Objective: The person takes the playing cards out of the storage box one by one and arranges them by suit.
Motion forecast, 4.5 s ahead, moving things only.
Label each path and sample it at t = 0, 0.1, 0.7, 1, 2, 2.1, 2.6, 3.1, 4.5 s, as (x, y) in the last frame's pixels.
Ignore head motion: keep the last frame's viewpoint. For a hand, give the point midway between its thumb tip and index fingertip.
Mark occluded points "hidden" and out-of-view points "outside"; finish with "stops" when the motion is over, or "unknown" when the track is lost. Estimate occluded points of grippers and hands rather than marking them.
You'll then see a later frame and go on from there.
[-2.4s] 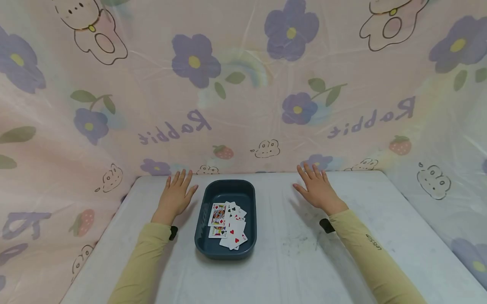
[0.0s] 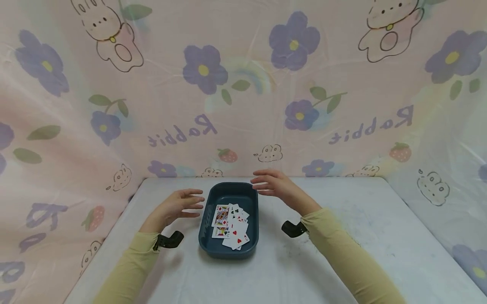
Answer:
king of diamonds playing card: (222, 215) (222, 215) (222, 215) (222, 215) (215, 229) (217, 229) (224, 215) (241, 200) (273, 199)
left hand: (202, 196) (203, 198) (207, 205) (207, 208) stops
right hand: (258, 176) (252, 179) (237, 193) (235, 198) (224, 218) (225, 218) (233, 206) (252, 190) (282, 191)

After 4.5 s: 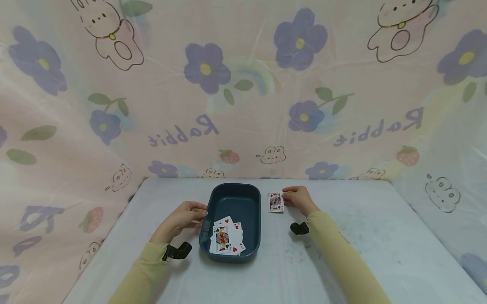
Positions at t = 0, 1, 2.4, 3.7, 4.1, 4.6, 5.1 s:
jack of spades playing card: (222, 238) (222, 238) (222, 238) (222, 238) (232, 246) (229, 229) (236, 214)
right hand: (285, 194) (288, 187) (225, 200) (226, 223) (227, 229) (233, 213) (242, 201)

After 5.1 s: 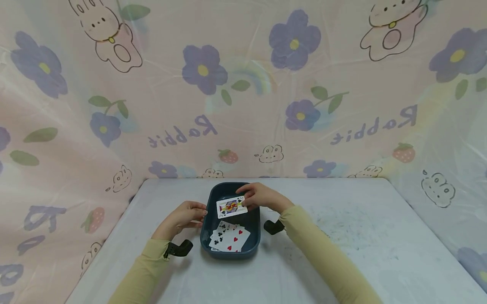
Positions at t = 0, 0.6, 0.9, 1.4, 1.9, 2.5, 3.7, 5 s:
jack of spades playing card: (231, 207) (259, 190) (272, 185) (292, 192) (298, 197) (295, 201) (296, 201) hidden
right hand: (240, 200) (272, 191) (286, 192) (303, 200) (309, 203) (307, 205) (309, 204) (253, 180)

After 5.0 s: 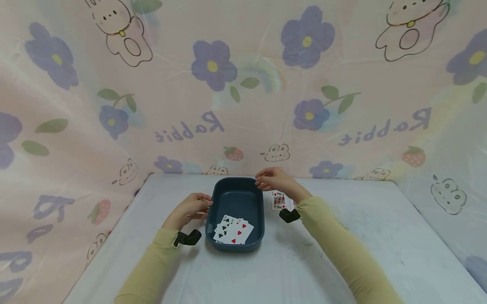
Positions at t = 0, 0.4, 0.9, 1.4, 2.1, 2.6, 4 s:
ace of spades playing card: hidden hidden hidden hidden (233, 227) (233, 212) (293, 197)
right hand: (259, 179) (233, 192) (230, 205) (230, 217) (234, 215) (241, 201) (307, 205)

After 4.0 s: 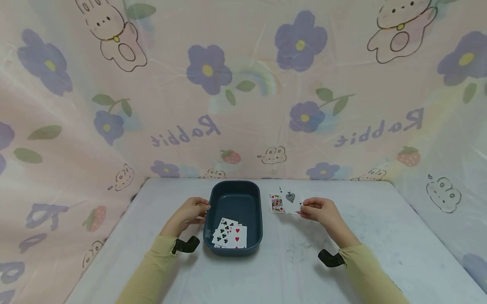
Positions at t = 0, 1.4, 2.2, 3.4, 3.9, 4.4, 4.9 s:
ace of spades playing card: (290, 198) (303, 230) stops
right hand: (305, 207) (318, 238) (321, 235) (300, 209) (238, 202) (224, 213) (230, 221)

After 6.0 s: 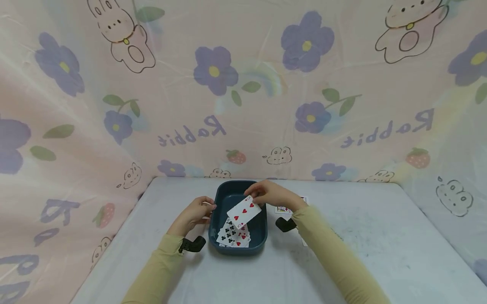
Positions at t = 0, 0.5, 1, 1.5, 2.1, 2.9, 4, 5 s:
three of hearts playing card: (244, 212) (287, 198) (309, 209) (321, 215) (327, 206) stops
right hand: (252, 201) (299, 194) (324, 211) (335, 218) (340, 214) (342, 214) (341, 211) (321, 192)

